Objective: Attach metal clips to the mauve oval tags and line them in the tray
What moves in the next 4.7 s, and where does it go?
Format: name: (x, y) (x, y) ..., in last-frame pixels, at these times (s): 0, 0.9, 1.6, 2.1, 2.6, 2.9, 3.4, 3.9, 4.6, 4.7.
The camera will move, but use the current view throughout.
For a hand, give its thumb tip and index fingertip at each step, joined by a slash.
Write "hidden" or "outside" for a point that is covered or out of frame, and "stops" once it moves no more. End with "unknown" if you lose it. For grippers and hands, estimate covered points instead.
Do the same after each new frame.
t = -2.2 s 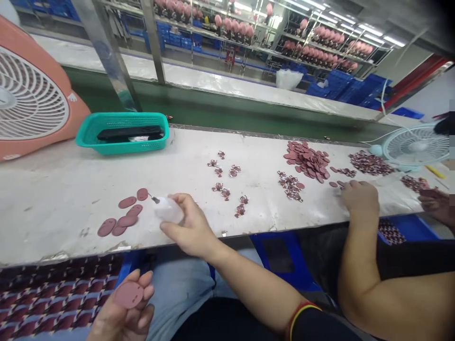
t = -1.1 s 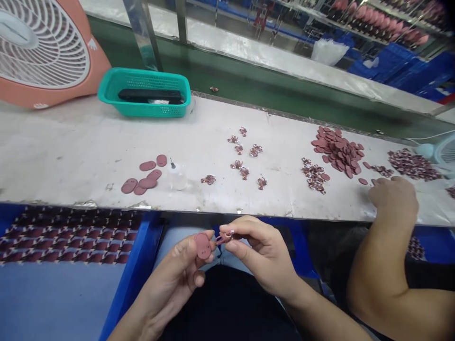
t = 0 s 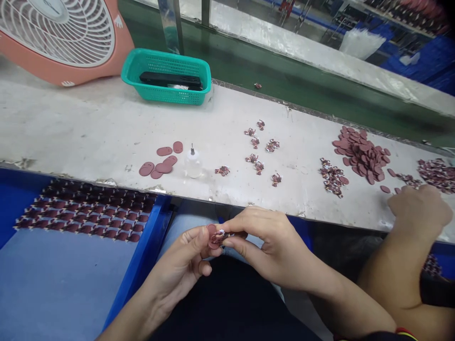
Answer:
mauve oval tag: (213, 236) (209, 239) (204, 237) (192, 239) (179, 240) (174, 245) (166, 219) (111, 233) (139, 246) (139, 245)
small metal clip: (221, 235) (214, 245) (209, 241) (194, 243) (182, 240) (177, 244) (154, 233) (89, 250) hidden hidden
left hand: (212, 227)/(218, 235) (210, 237)/(216, 243) (211, 233)/(212, 234) (191, 235)/(197, 236) (174, 234)/(186, 233) (166, 239)/(180, 244) (151, 238)/(157, 231) (108, 244)/(109, 244) (137, 247)/(140, 247) (138, 246)/(141, 247)
right hand: (226, 240)/(216, 238) (219, 248)/(211, 247) (216, 244)/(205, 243) (202, 244)/(193, 245) (186, 255)/(175, 225) (181, 251)/(171, 242) (169, 234)/(161, 228) (133, 265)/(120, 255) (173, 241)/(163, 242) (175, 239)/(164, 239)

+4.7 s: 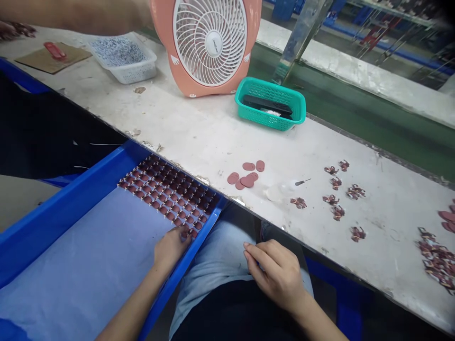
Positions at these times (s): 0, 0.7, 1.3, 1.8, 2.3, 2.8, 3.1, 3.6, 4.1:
translucent glue bottle: (282, 190) (282, 190) (276, 235) (305, 245) (340, 270) (415, 325) (418, 332) (416, 331) (417, 324)
mauve oval tag: (233, 178) (233, 178) (243, 204) (255, 237) (277, 247) (284, 253) (284, 255) stops
left hand: (189, 234)/(189, 235) (221, 207)/(219, 187) (247, 256)/(260, 260) (259, 239)/(256, 225) (280, 247)/(279, 229) (292, 254)/(287, 236) (288, 256)/(285, 238) (289, 259)/(284, 241) (294, 263)/(286, 241)
right hand: (250, 252)/(244, 248) (274, 212)/(298, 190) (260, 240)/(259, 226) (297, 250)/(304, 226) unknown

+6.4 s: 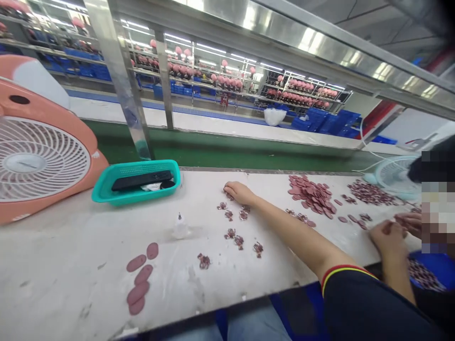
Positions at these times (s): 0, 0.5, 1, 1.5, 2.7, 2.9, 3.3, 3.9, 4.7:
small metal clip: (258, 249) (258, 249) (269, 307) outside outside outside outside outside outside
right hand: (221, 194)/(222, 190) (253, 229)/(247, 222) (278, 312)/(266, 306) outside outside outside outside outside outside

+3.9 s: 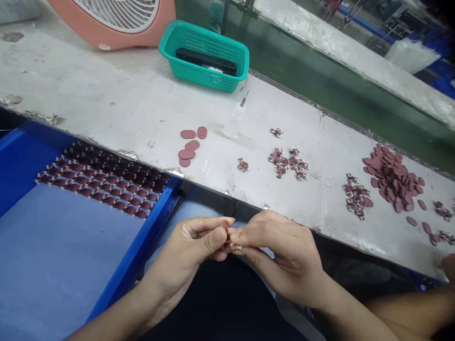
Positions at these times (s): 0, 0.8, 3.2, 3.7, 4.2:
translucent glue bottle: (237, 115) (237, 115) (237, 115) (242, 138) (273, 173)
mauve oval tag: (225, 231) (204, 228) (37, 188) stops
small metal clip: (234, 246) (209, 233) hidden hidden hidden
mauve oval tag: (187, 154) (187, 154) (187, 154) (192, 171) (205, 163)
left hand: (234, 228)/(235, 225) (196, 220)/(210, 221) unknown
right hand: (239, 246)/(230, 245) (210, 240)/(202, 224) (230, 143)/(252, 121) (229, 146)/(235, 142) (252, 176)/(253, 167)

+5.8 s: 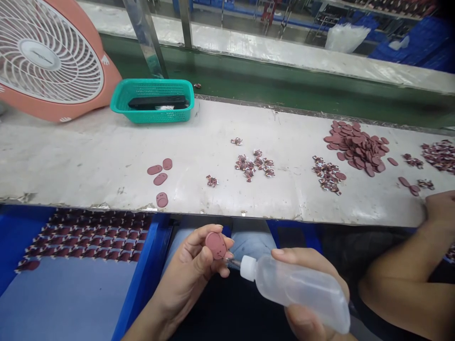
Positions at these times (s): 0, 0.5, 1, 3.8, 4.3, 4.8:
translucent glue bottle: (299, 287) (293, 284) hidden (182, 178) stops
small metal clip: hidden hidden hidden (271, 88) (267, 103) (244, 217)
right hand: (292, 329)/(276, 254) (284, 309)/(273, 252) unknown

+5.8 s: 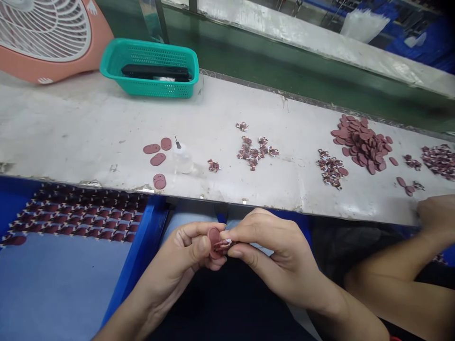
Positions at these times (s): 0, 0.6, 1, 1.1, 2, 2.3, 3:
mauve oval tag: (215, 242) (214, 250) (218, 245) (217, 244) (204, 237) (197, 240) (165, 212)
small metal clip: (223, 244) (223, 264) (224, 255) (223, 253) (209, 241) (202, 235) (158, 223)
left hand: (215, 238)/(224, 230) (216, 251)/(224, 240) (221, 243)/(227, 239) (221, 241)/(226, 238) (207, 233)/(217, 234) (193, 230)/(209, 231) (150, 227)/(159, 225)
right hand: (231, 248)/(222, 242) (232, 266)/(219, 259) (233, 257)/(220, 251) (232, 255)/(219, 249) (214, 249)/(203, 236) (209, 253)/(201, 227) (175, 226)/(155, 221)

